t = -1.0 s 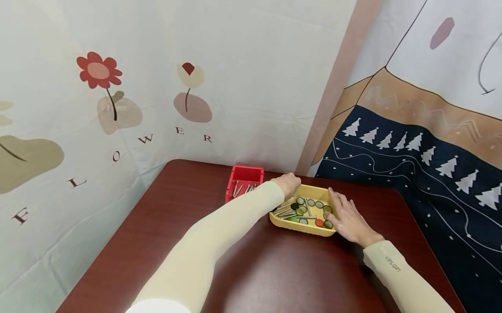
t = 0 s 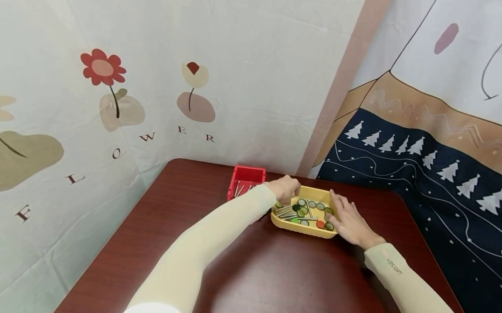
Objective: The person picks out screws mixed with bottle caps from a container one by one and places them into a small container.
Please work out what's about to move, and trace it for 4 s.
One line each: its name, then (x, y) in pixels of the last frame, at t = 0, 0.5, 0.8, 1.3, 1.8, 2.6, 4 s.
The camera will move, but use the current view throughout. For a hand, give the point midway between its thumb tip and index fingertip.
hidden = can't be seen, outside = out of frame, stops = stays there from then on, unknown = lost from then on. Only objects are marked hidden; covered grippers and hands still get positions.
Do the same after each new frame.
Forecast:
long silver screw: hidden (292, 194) (289, 191) (281, 185) (271, 180) (252, 175) hidden
left hand: (286, 200) (286, 197) (284, 194) (277, 189) (267, 184) (247, 176) (244, 180)

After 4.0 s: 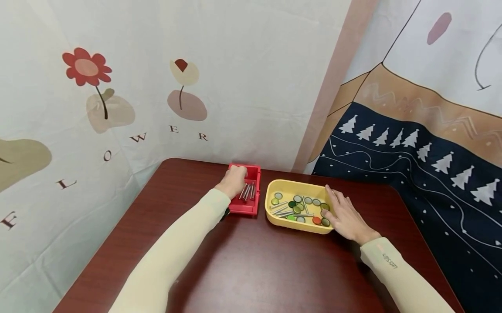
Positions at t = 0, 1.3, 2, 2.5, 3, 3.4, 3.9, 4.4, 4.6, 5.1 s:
long silver screw: (279, 205) (279, 205) hidden hidden hidden hidden hidden (286, 192) (285, 191) (278, 187)
left hand: (239, 179) (279, 192) (282, 207) (282, 203) (280, 198) (276, 200) (280, 199) (281, 196) (280, 195) (273, 191)

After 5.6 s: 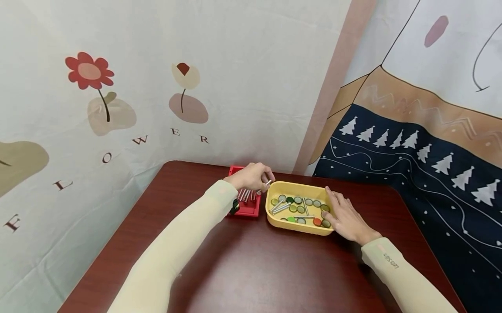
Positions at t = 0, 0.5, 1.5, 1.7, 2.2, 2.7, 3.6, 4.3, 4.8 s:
long silver screw: (268, 183) (258, 178) hidden hidden hidden hidden hidden hidden hidden
left hand: (264, 185) (252, 180) (247, 184) (247, 184) (244, 184) (242, 177) (279, 190) (282, 207) (277, 209)

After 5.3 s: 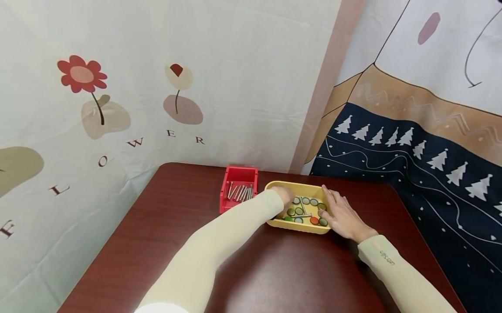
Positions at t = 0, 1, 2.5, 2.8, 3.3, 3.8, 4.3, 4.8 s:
long silver screw: hidden hidden (264, 183) (253, 180) hidden hidden hidden hidden
left hand: (275, 210) (273, 206) (259, 185) (249, 182) (238, 184) (235, 186) (236, 183) (244, 178)

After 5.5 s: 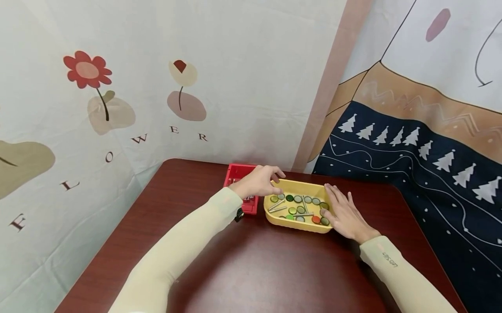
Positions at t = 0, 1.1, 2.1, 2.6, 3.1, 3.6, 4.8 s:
long silver screw: (276, 205) hidden hidden hidden hidden hidden (255, 178)
left hand: (277, 186) (275, 208) (273, 211) (273, 209) (274, 206) (274, 199) (248, 182)

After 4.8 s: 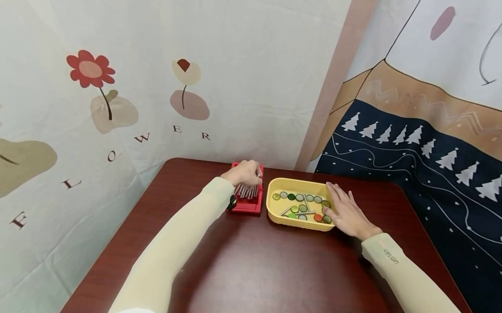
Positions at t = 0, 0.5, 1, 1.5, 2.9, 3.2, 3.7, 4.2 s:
left hand: (251, 181) (240, 182) (240, 182) (238, 184) (287, 192) (299, 198) (306, 210) (303, 211)

